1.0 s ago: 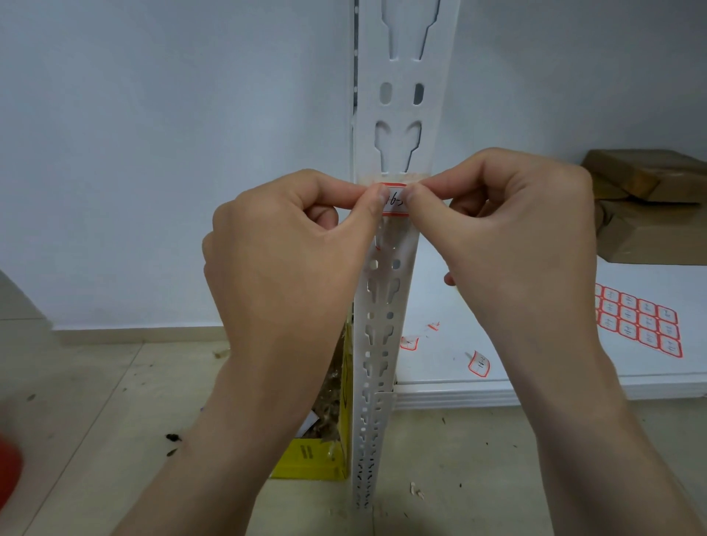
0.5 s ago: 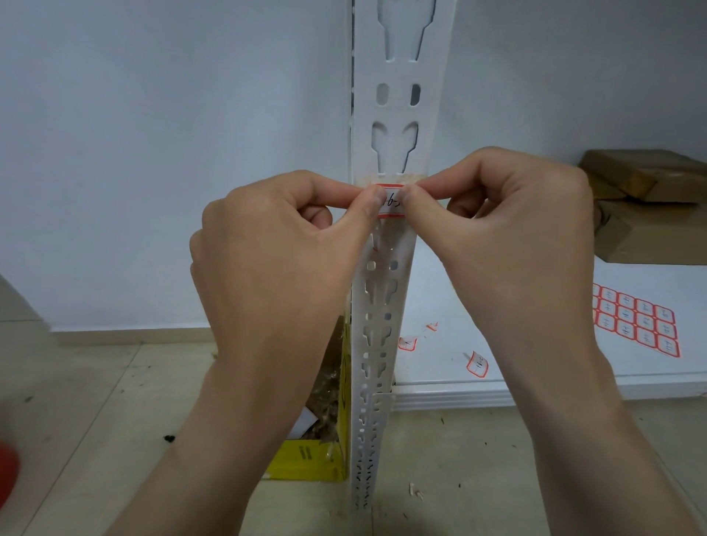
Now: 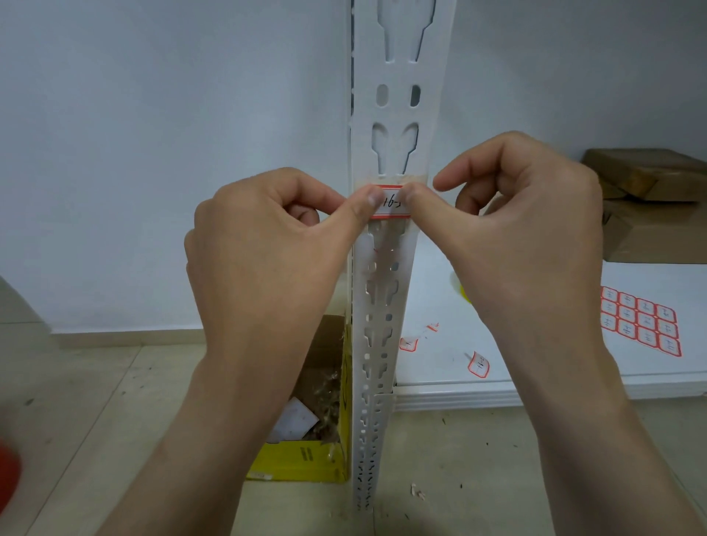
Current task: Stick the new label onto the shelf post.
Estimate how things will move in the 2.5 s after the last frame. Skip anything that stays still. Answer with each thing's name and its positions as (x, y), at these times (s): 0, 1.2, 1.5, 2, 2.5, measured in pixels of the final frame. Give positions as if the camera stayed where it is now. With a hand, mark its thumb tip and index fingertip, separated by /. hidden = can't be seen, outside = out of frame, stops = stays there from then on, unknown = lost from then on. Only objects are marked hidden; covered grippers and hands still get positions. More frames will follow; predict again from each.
left hand: (383, 172)/(349, 212) (376, 197)/(348, 153) (385, 204)/(351, 159) (359, 181)/(352, 166) (356, 190)/(347, 161)
right hand: (406, 173)/(437, 185) (403, 203)/(421, 163) (398, 207)/(424, 171) (422, 186)/(420, 178) (427, 186)/(421, 170)

